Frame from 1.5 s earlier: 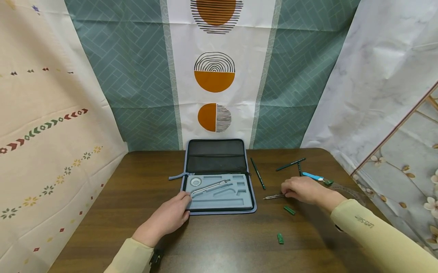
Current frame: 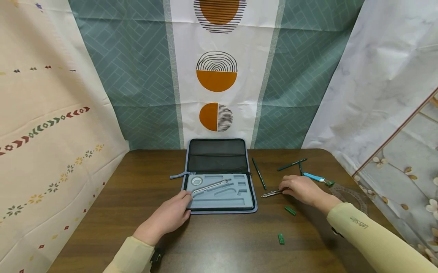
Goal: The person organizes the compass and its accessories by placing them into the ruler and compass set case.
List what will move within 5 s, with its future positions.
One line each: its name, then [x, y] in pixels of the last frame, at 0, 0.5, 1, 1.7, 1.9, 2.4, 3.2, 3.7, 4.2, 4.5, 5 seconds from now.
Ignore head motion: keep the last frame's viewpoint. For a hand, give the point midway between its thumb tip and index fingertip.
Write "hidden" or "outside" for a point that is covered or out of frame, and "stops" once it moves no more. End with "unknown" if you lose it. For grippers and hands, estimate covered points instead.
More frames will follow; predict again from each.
small silver compass: [274, 193] [273, 193] [267, 189] [250, 188] [247, 187] [234, 187] [218, 186] [210, 188] [208, 190] stops
right hand: [280, 193] [280, 194] [274, 190] [259, 188] [254, 187] [243, 185] [226, 185] [218, 187] [215, 189] stops

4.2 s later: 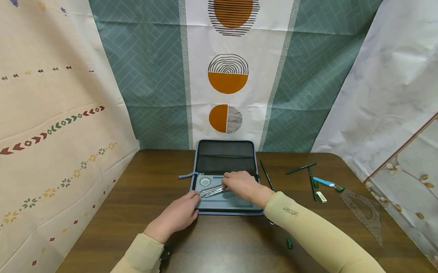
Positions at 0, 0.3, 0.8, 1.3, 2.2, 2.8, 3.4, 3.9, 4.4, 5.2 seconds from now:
dark green pencil: [267, 175] [267, 175] [267, 175] [267, 175] [267, 175] [267, 175] [267, 175] [267, 175] [267, 175] [274, 168]
right hand: [223, 190] [222, 191] [221, 192] [221, 191] [221, 191] [223, 192] [242, 176] [258, 174] [266, 175] [265, 177]

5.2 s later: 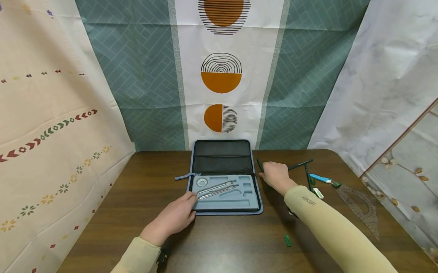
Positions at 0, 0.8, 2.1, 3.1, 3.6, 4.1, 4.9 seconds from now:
dark green pencil: [261, 170] [263, 171] [272, 173] [248, 189] [238, 200] [228, 206] [221, 208]
right hand: [262, 176] [267, 177] [274, 178] [254, 191] [242, 200] [231, 203] [222, 205]

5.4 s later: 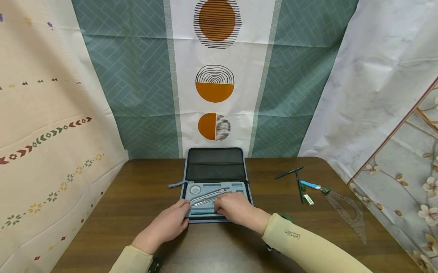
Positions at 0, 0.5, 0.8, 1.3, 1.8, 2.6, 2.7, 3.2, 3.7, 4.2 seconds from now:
right hand: [215, 212] [215, 213] [215, 213] [215, 213] [222, 205] [253, 191] [257, 189] [274, 184] [287, 181] [295, 188]

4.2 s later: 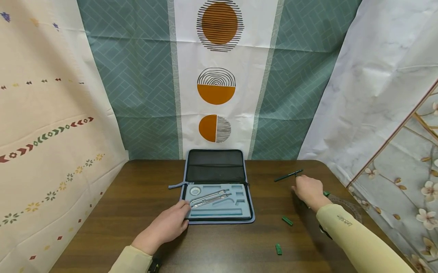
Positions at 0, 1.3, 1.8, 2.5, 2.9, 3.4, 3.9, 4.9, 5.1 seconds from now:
dark green pencil: [296, 176] [299, 188] [299, 189] [298, 189] [294, 189] [279, 189] [260, 188] [229, 200] [223, 204]
right hand: [295, 190] [299, 194] [300, 194] [300, 197] [298, 198] [285, 197] [267, 196] [237, 202] [232, 205]

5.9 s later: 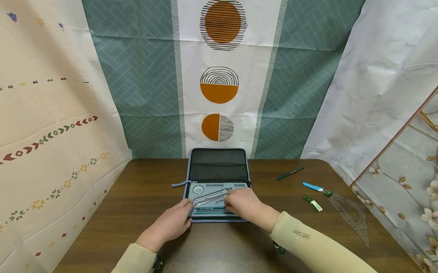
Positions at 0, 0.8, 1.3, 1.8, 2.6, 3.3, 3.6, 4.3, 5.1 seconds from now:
right hand: [226, 209] [223, 210] [223, 211] [222, 211] [222, 210] [234, 195] [244, 189] [264, 178] [279, 175]

